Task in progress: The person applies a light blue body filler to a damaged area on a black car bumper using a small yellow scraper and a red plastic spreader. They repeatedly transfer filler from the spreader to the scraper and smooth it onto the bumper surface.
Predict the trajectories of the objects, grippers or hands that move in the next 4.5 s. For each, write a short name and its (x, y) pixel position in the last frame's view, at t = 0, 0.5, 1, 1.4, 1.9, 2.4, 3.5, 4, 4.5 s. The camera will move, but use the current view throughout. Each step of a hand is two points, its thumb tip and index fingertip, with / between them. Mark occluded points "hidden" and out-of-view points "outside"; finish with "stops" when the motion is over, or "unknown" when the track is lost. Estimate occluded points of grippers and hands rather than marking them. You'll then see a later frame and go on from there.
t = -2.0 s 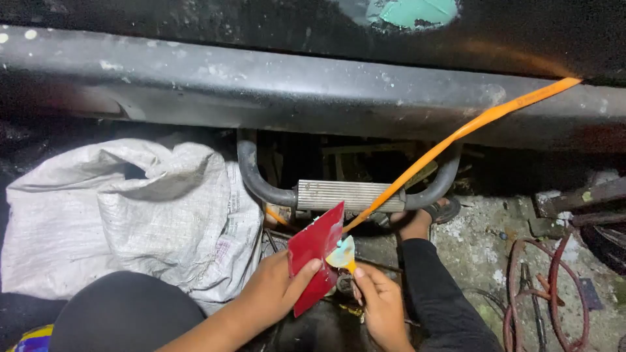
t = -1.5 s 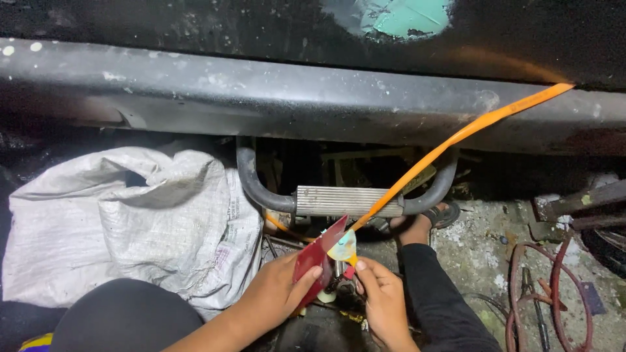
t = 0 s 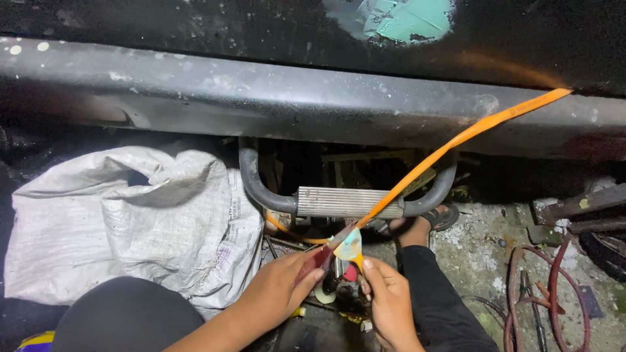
red plastic spreader: (320, 257) (316, 272) (313, 267) (316, 264) (321, 257) (315, 271) (321, 255) (310, 265) (320, 270)
small yellow scraper: (354, 254) (351, 262) (367, 252) (351, 262) (357, 252) (351, 260) (346, 255) (370, 253) (349, 263)
left hand: (321, 275)/(326, 249) (311, 257)/(322, 264) (306, 256)/(323, 260) (317, 268)/(315, 273) (323, 274)/(325, 251) (308, 255)/(320, 263) (321, 271)/(330, 245) (311, 256)/(312, 276) (311, 253)/(327, 255)
right hand: (367, 260)/(352, 263) (363, 281)/(365, 260) (377, 268)/(373, 258) (363, 270)/(355, 265) (369, 259)/(359, 274) (363, 276)/(362, 256) (359, 260)/(346, 265) (382, 264)/(375, 258) (360, 280)/(362, 260)

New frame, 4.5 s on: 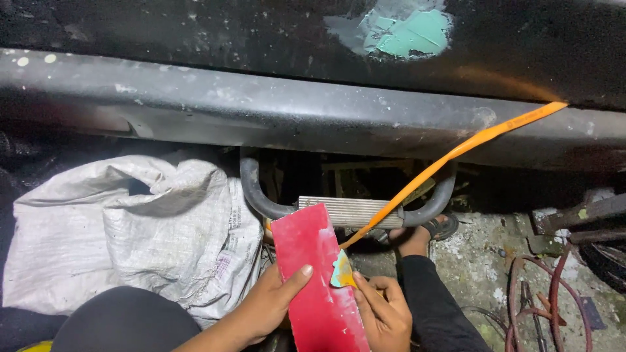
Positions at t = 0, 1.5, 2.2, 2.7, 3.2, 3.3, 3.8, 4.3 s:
red plastic spreader: (318, 284) (315, 263) (329, 271) (316, 283) (313, 283) (308, 271) (318, 270) (322, 273)
small yellow scraper: (347, 276) (355, 278) (356, 268) (350, 274) (376, 260) (379, 265) (349, 270) (348, 268)
left hand: (310, 267)/(325, 268) (315, 277)/(315, 261) (323, 291)/(332, 264) (311, 268)/(324, 274) (309, 276)/(322, 275) (309, 274)/(312, 285) (320, 284)/(327, 267) (321, 289)/(330, 261)
right hand: (358, 294)/(360, 274) (368, 281)/(357, 283) (368, 273)/(355, 269) (364, 292)/(360, 270) (384, 279)/(379, 261) (388, 279)/(387, 266) (355, 277)/(350, 266) (355, 274)/(350, 265)

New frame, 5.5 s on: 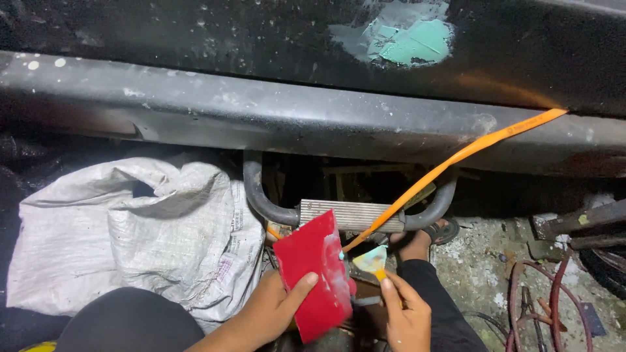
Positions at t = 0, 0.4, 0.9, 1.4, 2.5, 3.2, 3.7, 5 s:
red plastic spreader: (313, 275) (324, 271) (314, 284) (305, 264) (329, 215) (337, 158) (328, 166) (323, 180)
small yellow scraper: (376, 268) (351, 272) (350, 267) (365, 266) (410, 125) (425, 59) (415, 66) (424, 63)
left hand: (313, 277)/(322, 280) (324, 289)/(332, 260) (308, 265)/(319, 273) (306, 269)/(308, 279) (307, 186)/(319, 175) (305, 137)/(318, 131) (296, 144)/(305, 132) (292, 161)/(299, 147)
right hand: (387, 281)/(384, 271) (361, 279)/(353, 274) (363, 283)/(363, 262) (376, 278)/(372, 271) (417, 151)/(417, 123) (441, 103)/(428, 59) (437, 104)/(417, 65) (444, 108)/(426, 64)

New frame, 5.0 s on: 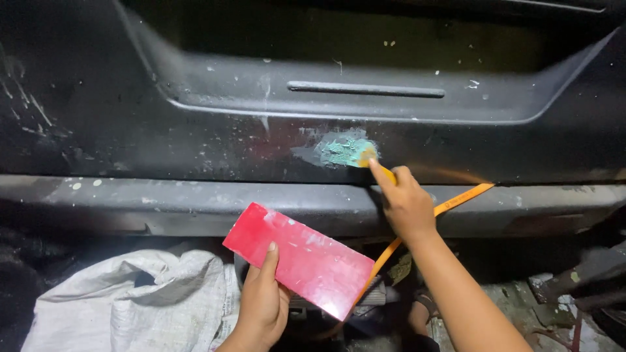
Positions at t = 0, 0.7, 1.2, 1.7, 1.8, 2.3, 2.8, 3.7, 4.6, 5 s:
red plastic spreader: (298, 260) (295, 206) (369, 166) (340, 175) (340, 171) (346, 143) (352, 152) (327, 192) (341, 134) (333, 146)
small yellow scraper: (374, 161) (386, 166) (413, 275) (414, 281) (410, 284) (410, 299) (396, 306) (410, 311) (404, 328) (398, 323)
left hand: (271, 246)/(279, 234) (291, 233)/(294, 206) (366, 174)/(353, 174) (349, 172)/(352, 176) (350, 166)/(355, 170) (354, 136)/(358, 147) (378, 179)/(400, 155) (342, 210)/(363, 189) (359, 131)/(367, 129) (360, 182)/(386, 164)
right hand: (397, 192)/(374, 162) (411, 204)/(390, 166) (415, 299)/(417, 277) (414, 305)/(420, 284) (409, 308)/(416, 287) (410, 322)/(415, 302) (393, 326)/(399, 308) (408, 330)/(411, 311) outside/(407, 332) outside/(401, 330)

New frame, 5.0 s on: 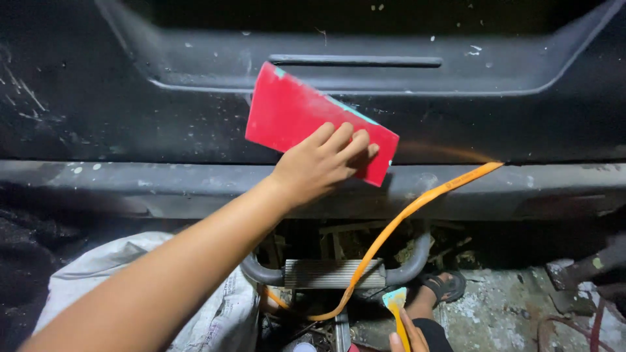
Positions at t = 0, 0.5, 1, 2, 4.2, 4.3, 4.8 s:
red plastic spreader: (321, 125) (312, 165) (273, 220) (318, 151) (224, 295) (224, 300) (243, 316)
small yellow scraper: (396, 308) (410, 273) (346, 141) (401, 249) outside outside outside
left hand: (351, 162)/(377, 143) (332, 185)/(351, 168) (287, 233)/(314, 214) (329, 144)/(335, 149) (249, 332)/(258, 330) (252, 347)/(256, 342) outside
right hand: (393, 338)/(399, 315) (406, 297)/(413, 277) (356, 174)/(353, 147) (401, 275)/(406, 249) outside outside outside

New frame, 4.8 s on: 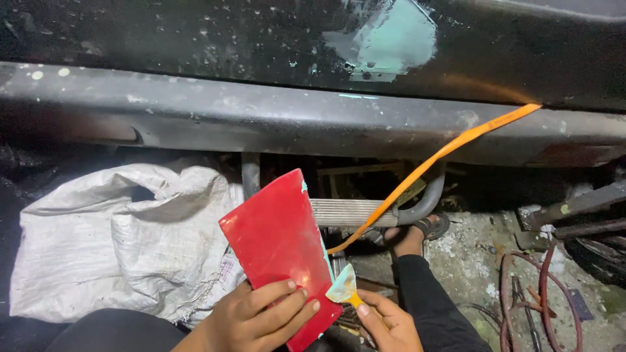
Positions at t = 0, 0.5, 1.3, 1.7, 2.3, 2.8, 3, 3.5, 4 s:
red plastic spreader: (280, 257) (303, 275) (282, 263) (290, 278) (289, 264) (305, 288) (308, 288) (312, 293) (307, 295)
small yellow scraper: (349, 293) (351, 289) (375, 290) (354, 294) (352, 292) (346, 286) (347, 287) (346, 277) (344, 265)
left hand: (301, 305)/(313, 303) (316, 318)/(325, 321) (280, 277)/(293, 262) (271, 257)/(281, 255) (283, 260)/(289, 256) (306, 292)/(310, 296) (308, 296)/(313, 291) (312, 300)/(314, 295) (308, 304)/(312, 299)
right hand: (359, 300)/(349, 291) (360, 298)/(349, 288) (385, 305)/(375, 297) (367, 310)/(359, 301) (362, 303)/(355, 294) (355, 298)/(348, 291) (355, 298)/(349, 290) (354, 289)/(348, 283) (353, 277)/(345, 271)

